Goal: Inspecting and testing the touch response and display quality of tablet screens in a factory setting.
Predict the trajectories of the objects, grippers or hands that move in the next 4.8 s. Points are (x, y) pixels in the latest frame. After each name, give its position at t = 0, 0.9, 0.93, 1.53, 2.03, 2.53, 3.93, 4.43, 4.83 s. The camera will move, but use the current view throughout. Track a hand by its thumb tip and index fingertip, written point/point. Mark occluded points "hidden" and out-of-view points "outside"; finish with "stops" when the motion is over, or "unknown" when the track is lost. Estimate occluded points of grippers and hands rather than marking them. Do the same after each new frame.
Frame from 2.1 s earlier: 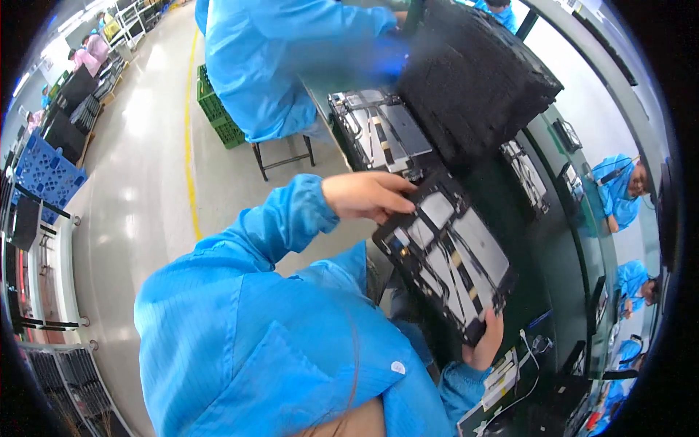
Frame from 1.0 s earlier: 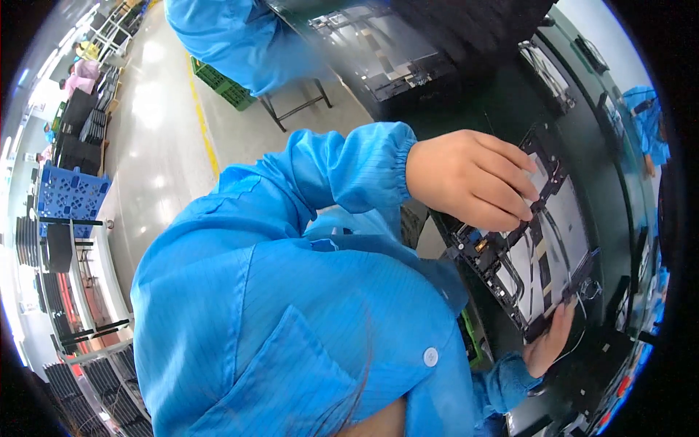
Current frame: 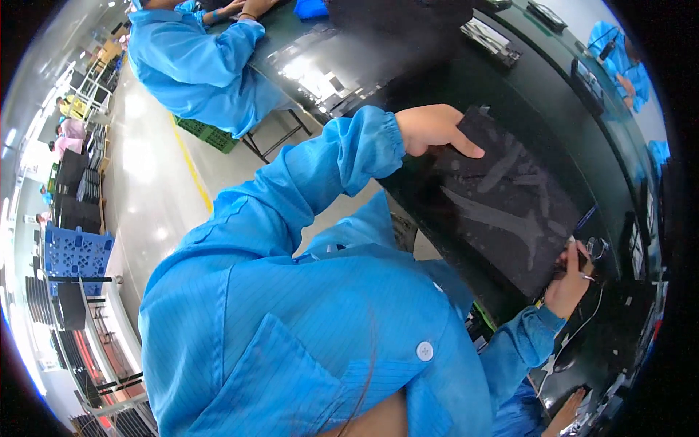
tablet screen assembly: (505, 205) (477, 198) (475, 194) (472, 178) (472, 178) (472, 178) (487, 184) (485, 186) (486, 196)
black ribbon cable: hidden hidden hidden (543, 227) (541, 227) (541, 226) (547, 258) (547, 233) (541, 225)
left hand: (477, 154)/(477, 149) (499, 284)/(526, 272) (497, 281)/(524, 268) (542, 285)/(544, 280) (540, 274)/(537, 273) (538, 275)/(537, 273) (486, 227)/(512, 204) (522, 242)/(546, 215) (522, 226)/(543, 191)
right hand: (575, 246)/(578, 238) (565, 293)/(563, 283) (562, 293)/(560, 283) (556, 284)/(554, 282) (559, 279)/(555, 279) (550, 281)/(553, 277) (551, 279)/(557, 279) (554, 253)/(559, 242) (556, 251)/(558, 242)

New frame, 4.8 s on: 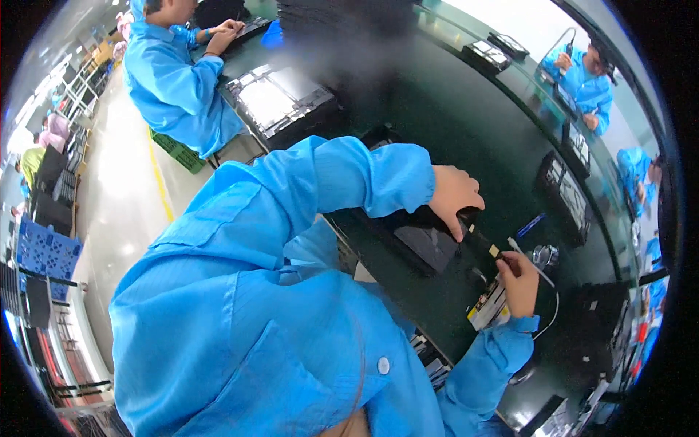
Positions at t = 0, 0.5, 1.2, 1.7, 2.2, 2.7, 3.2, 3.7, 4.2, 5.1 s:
tablet screen assembly: (421, 213) (409, 185) (412, 214) (413, 188) (413, 188) (413, 188) (413, 188) (413, 188) (413, 188) (400, 209)
black ribbon cable: (483, 240) (482, 243) (480, 248) hidden hidden hidden hidden hidden hidden (484, 256)
left hand: (456, 239)/(480, 205) (494, 280)/(495, 267) (453, 213)/(463, 185) (488, 275)/(496, 257) (486, 277)/(485, 270) (482, 279)/(485, 273) (481, 276)/(483, 273) (483, 274)/(487, 275) (482, 276)/(487, 277) (364, 165)/(373, 148)
right hand: (501, 264)/(503, 256) (507, 272)/(502, 269) (498, 272)/(501, 264) (502, 286)/(506, 283) (513, 278)/(511, 278) (512, 276)/(510, 275) (510, 277)/(509, 276) (508, 278)/(509, 274) (501, 289)/(506, 275) (524, 283)/(524, 284)

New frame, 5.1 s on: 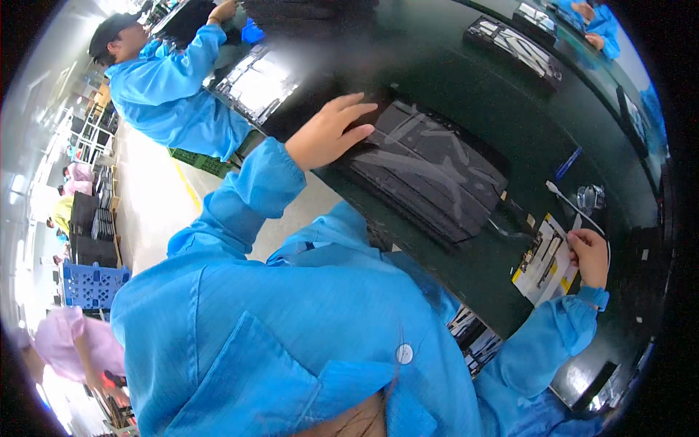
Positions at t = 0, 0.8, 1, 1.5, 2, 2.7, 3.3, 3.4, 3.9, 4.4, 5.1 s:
tablet screen assembly: (424, 169) (438, 172) (442, 172) (477, 160) (487, 164) (487, 158) (491, 152) (478, 155) (480, 166) (471, 159) (464, 160)
clear protective film: hidden hidden hidden hidden hidden hidden hidden hidden hidden (451, 147) (432, 141)
left hand: (367, 127)/(373, 108) (346, 91)/(374, 102) (350, 67)/(378, 76) (423, 60)/(443, 91) (434, 68)/(454, 97) (436, 64)/(458, 95) (428, 127)/(451, 110) (437, 114)/(455, 99) (421, 60)/(446, 87) (412, 57)/(441, 86) (424, 108)/(429, 87)
right hand: (571, 235)/(570, 236) (574, 238)/(574, 239) (576, 241)/(576, 242) (439, 214)/(471, 224) (396, 195)/(424, 209) (449, 63)/(459, 57) (390, 144)/(381, 118) (437, 177)/(436, 118) (541, 152)/(547, 131) (453, 70)/(459, 72) (452, 165)/(448, 111)

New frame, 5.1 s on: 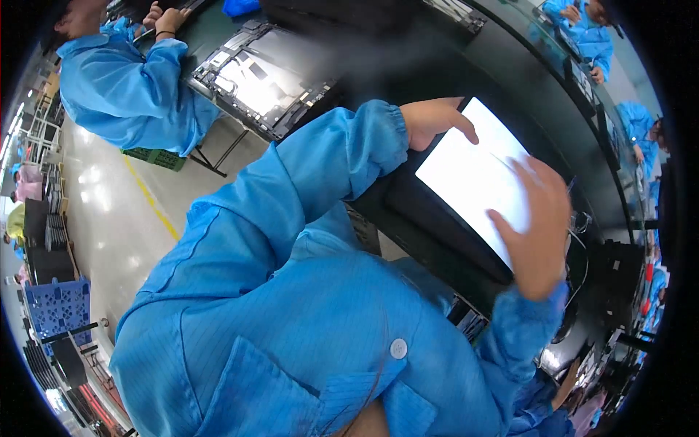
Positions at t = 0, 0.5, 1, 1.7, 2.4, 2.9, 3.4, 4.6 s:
tablet screen assembly: (481, 180) (480, 180) (489, 186) (485, 180) (489, 185) (486, 182) (487, 182) (493, 173)
clear protective film: (491, 188) (512, 208) (563, 208) (500, 190) (546, 235) (495, 186) hidden hidden
left hand: (481, 144)/(468, 108) (466, 75)/(484, 112) (467, 79)/(480, 112) (484, 144)/(487, 128) (485, 93)/(487, 122) (468, 83)/(487, 116) (466, 84)/(481, 115) (468, 80)/(481, 110)
right hand: (504, 213)/(518, 166) (507, 186)/(502, 168) (614, 209)/(599, 193) (528, 197)/(537, 189) (618, 247)/(606, 228) (511, 239)/(508, 224) (483, 276)/(539, 223) (496, 246)/(498, 251)

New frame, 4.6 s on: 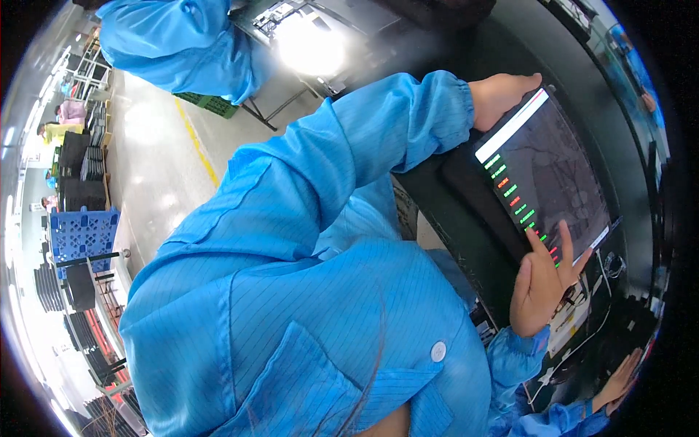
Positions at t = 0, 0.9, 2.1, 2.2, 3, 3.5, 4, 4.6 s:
left hand: (534, 76)/(543, 110) (512, 61)/(524, 96) (513, 60)/(525, 94) (512, 61)/(526, 96) (526, 67)/(542, 109) (520, 67)/(533, 106) (516, 63)/(531, 101) (516, 62)/(532, 95)
right hand: (532, 258)/(532, 265) (578, 275)/(585, 261) (577, 269)/(582, 256) (595, 287)/(602, 277) (581, 348)/(590, 344) (574, 271)/(583, 260) (583, 265)/(596, 261) (584, 264)/(574, 275)

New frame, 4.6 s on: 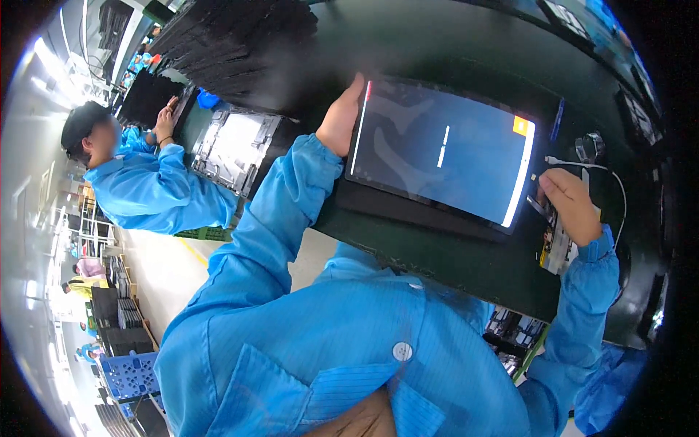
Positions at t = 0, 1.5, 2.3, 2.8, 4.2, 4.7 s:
right hand: (544, 178)/(547, 196) (624, 260)/(632, 250) (522, 202)/(547, 156) (549, 187)/(549, 170) (491, 224)/(497, 225) (565, 165)/(562, 153)

